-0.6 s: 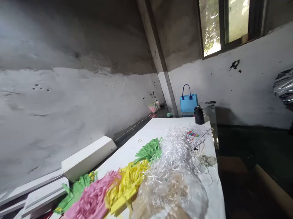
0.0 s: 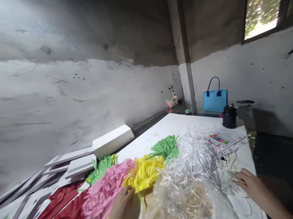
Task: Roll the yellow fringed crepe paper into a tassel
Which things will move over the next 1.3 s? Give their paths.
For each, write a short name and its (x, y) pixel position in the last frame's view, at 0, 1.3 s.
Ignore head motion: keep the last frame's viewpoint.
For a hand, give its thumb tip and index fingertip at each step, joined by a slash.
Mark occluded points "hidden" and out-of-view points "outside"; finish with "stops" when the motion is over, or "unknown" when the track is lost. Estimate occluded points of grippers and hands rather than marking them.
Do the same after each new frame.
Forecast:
stack of yellow fringed crepe paper: (143, 174) outside

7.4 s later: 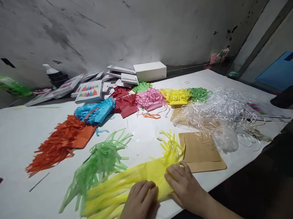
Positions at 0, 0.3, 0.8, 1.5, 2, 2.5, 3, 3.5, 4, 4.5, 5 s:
yellow fringed crepe paper sheet: (151, 178) (156, 179) (153, 175) (154, 174) (153, 175) (156, 174) (154, 176) (155, 180) (155, 182) (153, 182) (156, 181)
left hand: (153, 198)/(158, 191) (152, 197)/(156, 190) (156, 201)/(153, 186) (146, 171)/(146, 180) (144, 167)/(143, 175) (146, 179)/(153, 175) (148, 176)/(153, 174) (149, 187)/(155, 180) (144, 182)/(147, 182) (144, 174)/(144, 179) (146, 181)/(152, 181)
right hand: (168, 187)/(164, 177) (194, 175)/(185, 168) (167, 185)/(163, 188) (166, 167)/(165, 174) (161, 175)/(158, 176) (162, 169)/(165, 161) (159, 176)/(155, 174) (162, 180)/(157, 178) (163, 169)/(165, 174) (161, 172)/(162, 179) (165, 173)/(164, 179)

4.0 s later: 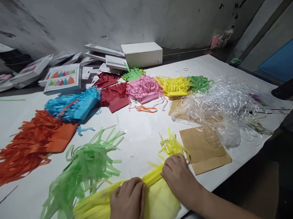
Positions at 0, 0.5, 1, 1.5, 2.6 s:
left hand: (140, 187)/(144, 185) (141, 178)/(141, 183) (142, 187)/(149, 186) (143, 180)/(145, 186) (144, 182)/(148, 186)
right hand: (162, 170)/(165, 176) (160, 175)/(161, 182) (164, 177)/(163, 182) (166, 167)/(165, 171) (169, 170)/(166, 175)

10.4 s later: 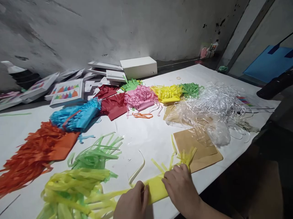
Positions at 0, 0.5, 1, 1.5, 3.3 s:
yellow fringed crepe paper sheet: (156, 189) (153, 187) (152, 188) (154, 190) (154, 195)
right hand: (165, 177)/(166, 184) (164, 198)/(158, 199) (158, 204)/(156, 200) (164, 179)/(165, 186) (161, 191)/(162, 199)

